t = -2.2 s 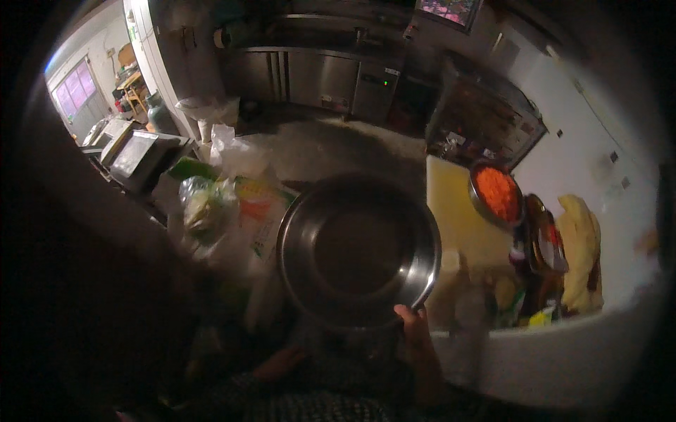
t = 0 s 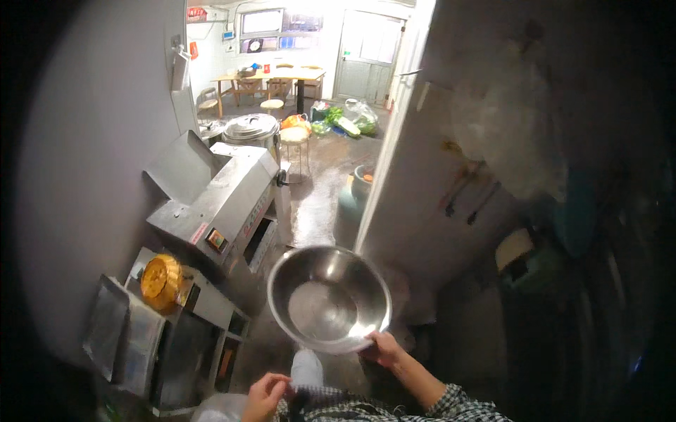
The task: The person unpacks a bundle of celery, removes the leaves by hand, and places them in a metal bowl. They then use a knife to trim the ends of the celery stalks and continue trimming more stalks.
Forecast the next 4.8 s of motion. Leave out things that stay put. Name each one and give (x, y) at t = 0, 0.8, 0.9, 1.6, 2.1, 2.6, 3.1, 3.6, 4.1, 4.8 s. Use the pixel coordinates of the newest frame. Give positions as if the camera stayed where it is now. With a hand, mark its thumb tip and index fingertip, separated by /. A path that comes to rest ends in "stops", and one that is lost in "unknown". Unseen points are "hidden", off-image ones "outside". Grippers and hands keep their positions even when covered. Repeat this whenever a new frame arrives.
stainless steel bowl: (328, 299) (336, 132) (339, 129) (372, 123) (362, 116) (336, 118) (320, 133) (322, 143) stops
left hand: (283, 383)/(289, 381) (288, 154)/(288, 155) (284, 148)/(284, 149) (324, 117)/(324, 117) (326, 110)/(325, 111) (324, 113)/(322, 114) (329, 120)/(328, 122) (342, 137)/(343, 138) (341, 139)/(342, 140) (342, 139)/(338, 144)
right hand: (365, 334)/(358, 335) (343, 152)/(342, 153) (346, 148)/(345, 150) (383, 142)/(383, 146) (368, 131)/(365, 134) (345, 127)/(344, 132) (327, 140)/(331, 143) (330, 152)/(329, 154) (352, 131)/(356, 132) (344, 138)/(346, 138)

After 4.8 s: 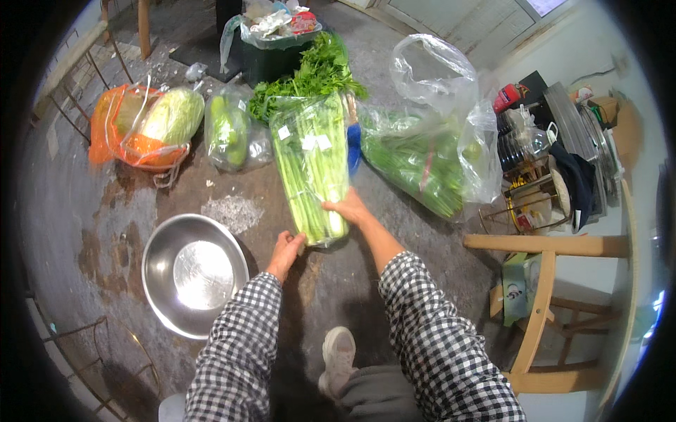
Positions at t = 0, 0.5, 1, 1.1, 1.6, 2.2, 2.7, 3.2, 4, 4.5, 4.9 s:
bunch of leafy celery: (309, 148) (296, 215) (290, 253) (289, 262) (288, 256) (291, 247) (288, 250) (293, 254) (330, 320) (209, 345) (174, 354)
clear plastic celery sleeve: (313, 169) (299, 257) (289, 291) (290, 298) (291, 295) (291, 301) (289, 302) (295, 324) (294, 392) outside (299, 406)
left hand: (303, 233)/(289, 231) (297, 322)/(286, 317) (281, 345)/(269, 343) (286, 343)/(269, 339) (281, 327)/(265, 317) (254, 248)/(258, 219) (258, 240)/(256, 232) (322, 287)/(319, 280) (242, 398)/(248, 382) outside/(217, 407) (160, 407)/(148, 384)
right hand: (320, 206)/(338, 188) (309, 307)/(315, 293) (308, 333)/(319, 316) (321, 328)/(328, 317) (310, 311)/(319, 296) (322, 266)/(325, 259) (307, 292)/(319, 285) (327, 285)/(315, 280) (375, 322)/(359, 312) (278, 417)/(257, 402) outside/(189, 419)

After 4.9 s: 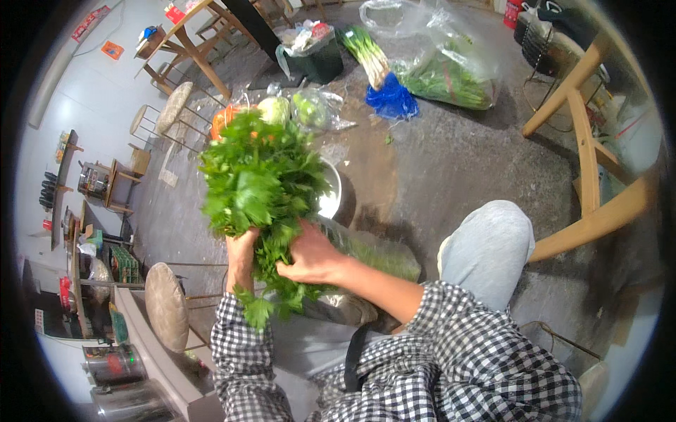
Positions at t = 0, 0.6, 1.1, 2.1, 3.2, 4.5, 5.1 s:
stainless steel bowl: (327, 190) (327, 190) (327, 190) (327, 190) (327, 190) (303, 194) (410, 132)
bunch of leafy celery: (280, 216) (272, 211) (279, 213) (260, 153) (135, 101) (155, 240) (215, 184)
clear plastic celery sleeve: (370, 253) (377, 243) (343, 264) (383, 239) (342, 172) (477, 187) (477, 187)
left hand: (256, 220)/(254, 210) (247, 217)/(254, 210) (254, 207)/(257, 198) (191, 222)/(193, 210) unknown
right hand: (276, 265)/(273, 232) (306, 248)/(319, 235) (326, 228)/(326, 226) (402, 219)/(394, 225) (418, 202)/(419, 209) (329, 215)/(330, 216) (423, 163)/(423, 166)

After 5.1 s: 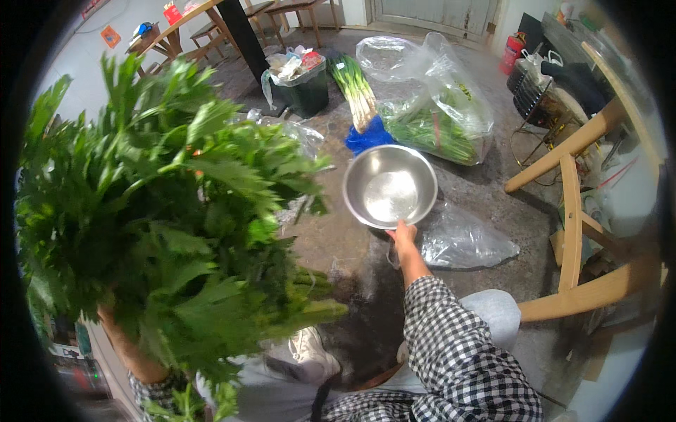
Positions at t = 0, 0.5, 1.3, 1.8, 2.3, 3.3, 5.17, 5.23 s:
bunch of leafy celery: (180, 237) (304, 211) (324, 189) (334, 190) (321, 227) (319, 234) (308, 230) (309, 231)
left hand: (120, 279)/(127, 265) (253, 219)/(256, 206) (293, 179)/(284, 160) (293, 157)/(289, 151) (274, 182)/(263, 189) (268, 331)/(270, 330) (350, 281)/(334, 271) (350, 284)/(339, 274)
right hand: (399, 217)/(399, 219) (359, 216)/(358, 228) (345, 239)/(347, 249) (342, 244)/(341, 255) (355, 235)/(353, 242) (363, 284)/(375, 263) unknown

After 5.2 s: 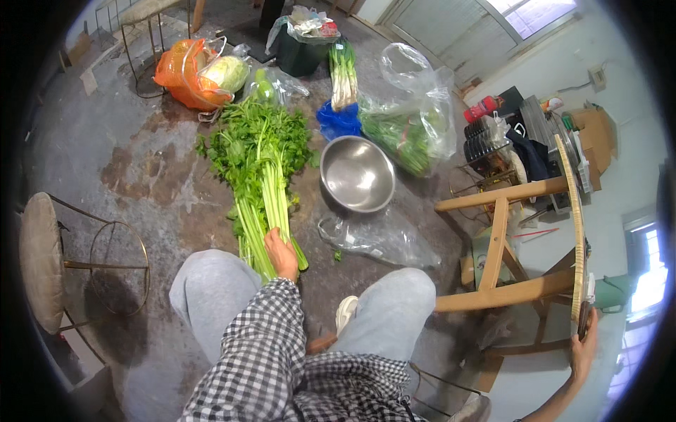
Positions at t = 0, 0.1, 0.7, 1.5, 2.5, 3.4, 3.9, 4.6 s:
bunch of leafy celery: (262, 179) (262, 180) (260, 182) (262, 184) (262, 187) (263, 193) (260, 171) (260, 173)
steel cleaver: (584, 308) (585, 309) (557, 166) (296, 226) (298, 223) (306, 212) (306, 199) (285, 223)
left hand: (288, 242)/(275, 228) (288, 245)/(279, 232) (284, 245)/(278, 236) (285, 242)/(272, 236) (284, 241)/(280, 235) (270, 260)/(251, 256) (263, 214)/(258, 208) (263, 218)/(252, 214)
right hand: (579, 336)/(593, 306) (579, 338)/(593, 309) (501, 277)/(497, 280) (303, 269)/(309, 256) (305, 268)/(311, 256) (308, 259)/(312, 250) (312, 252)/(315, 242) (308, 265)/(312, 250)

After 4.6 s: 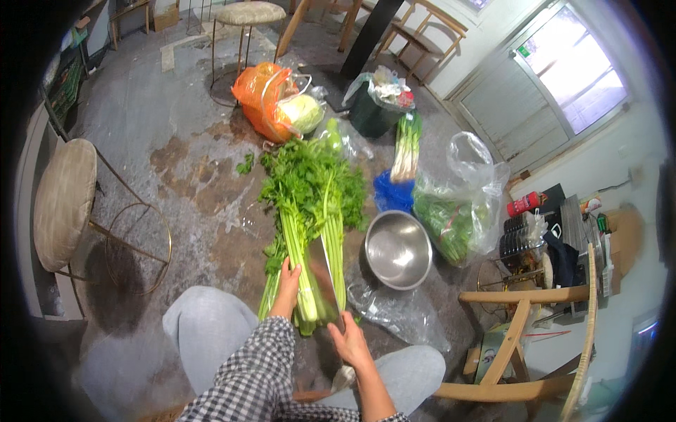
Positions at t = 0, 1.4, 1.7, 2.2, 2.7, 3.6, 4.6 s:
bunch of leafy celery: (308, 222) (305, 234) stops
steel cleaver: (322, 280) (335, 272) (363, 269) (361, 272) (351, 279) (323, 286) (344, 271)
left hand: (298, 264)/(288, 256) (284, 262)/(282, 260) (273, 257)/(264, 245) (302, 296)/(291, 290) (315, 303)/(301, 295) (312, 292)/(304, 290) (275, 303)/(274, 296)
right hand: (332, 325)/(339, 312) (333, 320)/(339, 310) (353, 313)/(357, 306) (351, 314)/(355, 307) (347, 324)/(353, 315) (324, 327)/(333, 315) (335, 312)/(339, 308)

